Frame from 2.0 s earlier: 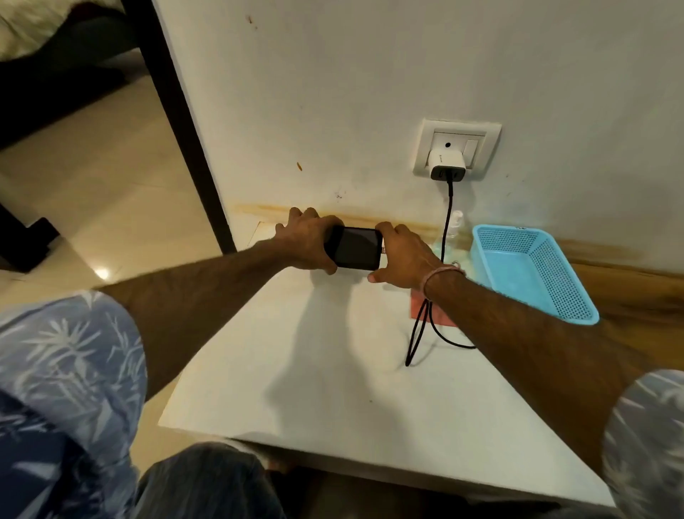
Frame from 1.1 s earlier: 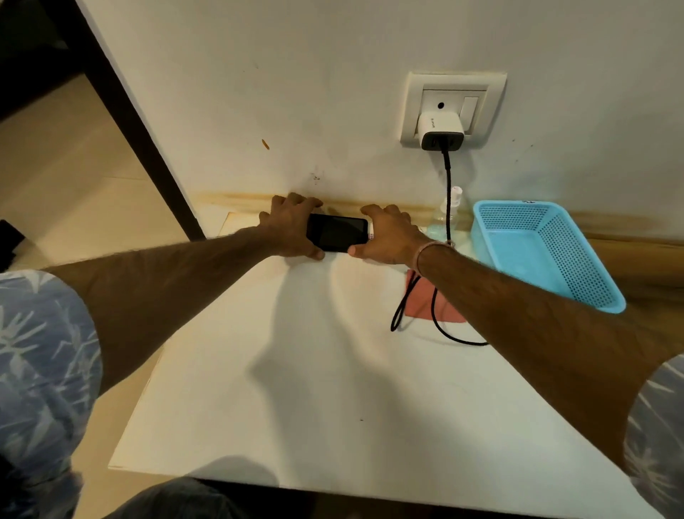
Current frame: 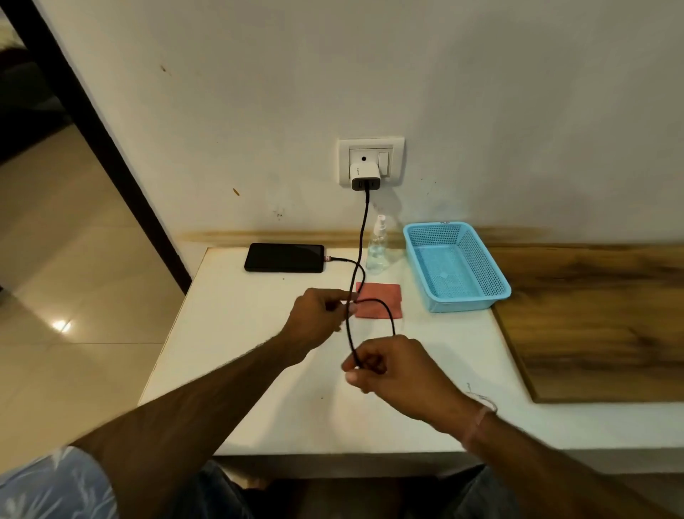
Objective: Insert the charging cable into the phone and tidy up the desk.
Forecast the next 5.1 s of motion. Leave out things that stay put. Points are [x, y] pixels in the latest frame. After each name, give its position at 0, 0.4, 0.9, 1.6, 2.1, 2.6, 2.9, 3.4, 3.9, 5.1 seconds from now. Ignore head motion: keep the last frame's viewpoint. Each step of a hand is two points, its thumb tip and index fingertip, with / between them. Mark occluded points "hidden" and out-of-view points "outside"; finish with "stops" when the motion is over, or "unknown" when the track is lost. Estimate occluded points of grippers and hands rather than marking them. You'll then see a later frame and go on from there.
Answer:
black charging cable: [349, 321] [292, 350] [280, 303] [294, 291] [263, 287] [274, 281] [270, 278] [273, 275] [272, 275] [297, 276]
left hand: [351, 307]/[352, 297] [277, 307]/[317, 328] [269, 302]/[258, 284] [283, 304]/[267, 268] [242, 308]/[251, 289] [226, 297]/[229, 290] [212, 290]/[221, 284] [225, 281]/[226, 279] [224, 285]/[228, 279] [233, 308]/[222, 269]
right hand: [340, 371]/[339, 364] [298, 319]/[297, 310] [326, 320]/[301, 292] [332, 289]/[332, 280] [312, 281]/[308, 268] [298, 286]/[294, 273] [312, 290]/[299, 272] [316, 290]/[300, 268] [319, 295]/[300, 268] [321, 306]/[313, 280]

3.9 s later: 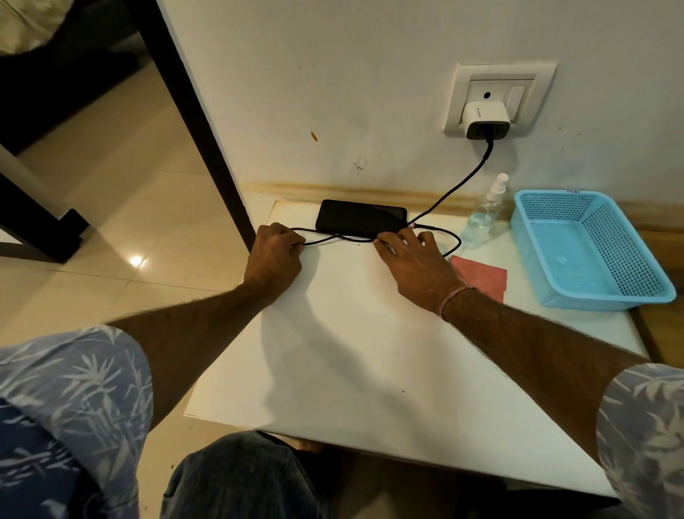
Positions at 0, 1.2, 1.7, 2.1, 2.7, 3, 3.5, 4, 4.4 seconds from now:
black charging cable: [344, 238] [373, 242] stops
left hand: [295, 244]/[298, 238] [303, 271]/[293, 227] [339, 301]/[318, 254] [410, 320]/[401, 283] [427, 308]/[417, 269] [434, 310]/[421, 268] [433, 310]/[421, 269] [434, 310]/[420, 269] [423, 300]/[413, 270]
right hand: [401, 267]/[381, 233] [407, 282]/[398, 249] [432, 327]/[427, 301] [465, 290]/[463, 264] [525, 150]/[516, 115] [513, 148]/[500, 123] [506, 145]/[496, 117] [506, 149]/[494, 118] [513, 174]/[509, 154]

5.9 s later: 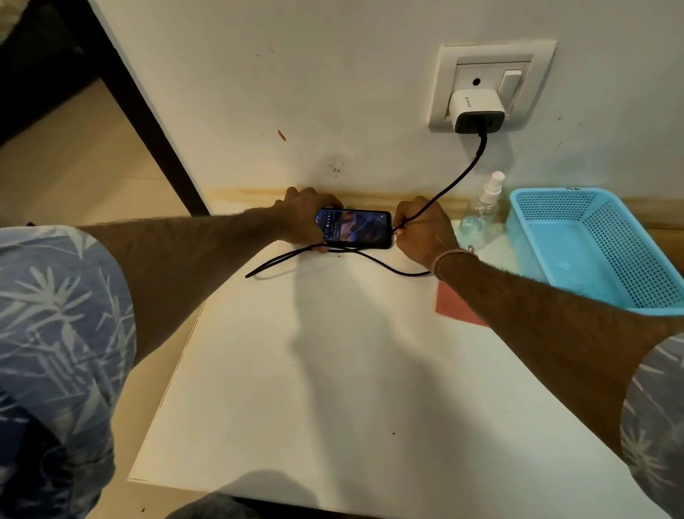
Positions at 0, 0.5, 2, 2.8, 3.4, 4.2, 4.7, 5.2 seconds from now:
black smartphone: [355, 228] [357, 229] [356, 228] [354, 227] [354, 227] [355, 228] [350, 227] [339, 224]
left hand: [330, 249]/[338, 205] [332, 243]/[338, 207] [325, 244]/[338, 206] [329, 244]/[338, 204] [329, 242]/[337, 205] [323, 241]/[339, 205] [316, 234]/[321, 197] [444, 231]/[444, 232]
right hand: [403, 225]/[400, 223] [403, 226]/[400, 223] [399, 231]/[400, 224] [401, 231]/[400, 224] [400, 231]/[399, 223] [405, 230]/[402, 223] [406, 248]/[400, 225] [487, 240]/[491, 233]

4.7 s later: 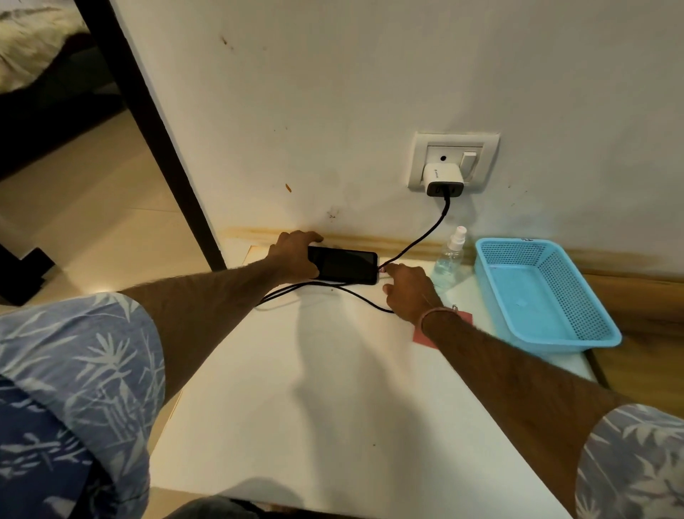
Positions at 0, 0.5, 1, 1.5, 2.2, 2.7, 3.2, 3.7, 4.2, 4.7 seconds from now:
small clear spray bottle: [449, 260] [449, 260] [452, 251] [514, 220] [512, 246] stops
red square cloth: [440, 329] [440, 329] [440, 329] [440, 329] [440, 329] [447, 335] [484, 280] [535, 260] [518, 275] [520, 273]
left hand: [312, 271]/[318, 239] [419, 273]/[419, 273] [442, 265]/[440, 255] [507, 247]/[502, 226] [496, 275]/[491, 259] [444, 323]/[447, 308] [458, 282]/[466, 273] [508, 301]/[490, 290] [495, 282]/[476, 266] [512, 276]/[508, 274]
right hand: [389, 285]/[385, 265] [454, 281]/[458, 275] [454, 263]/[460, 254] [518, 232]/[525, 219] [506, 260]/[512, 246] [498, 299]/[502, 276] [487, 287]/[495, 282] [547, 264]/[545, 255] [541, 286]/[530, 272] [528, 275]/[520, 263]

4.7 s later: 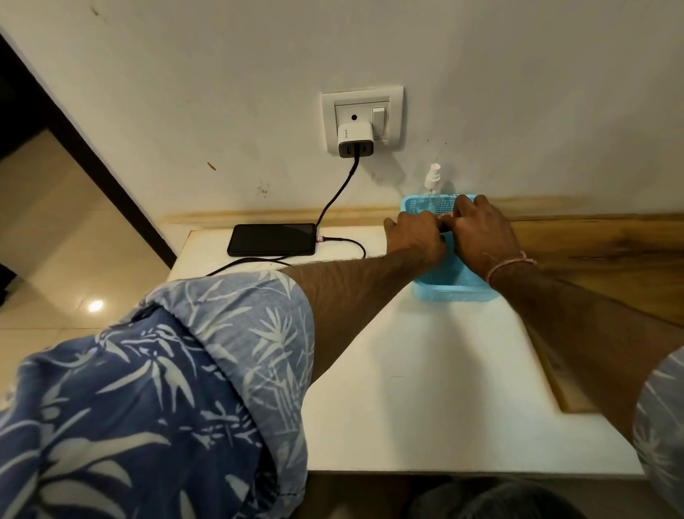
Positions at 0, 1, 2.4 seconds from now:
left hand: [438, 230]/[437, 230] [451, 258]/[445, 229] [409, 232]/[412, 220]
right hand: [453, 227]/[447, 217] [436, 247]/[433, 226] [491, 227]/[479, 212]

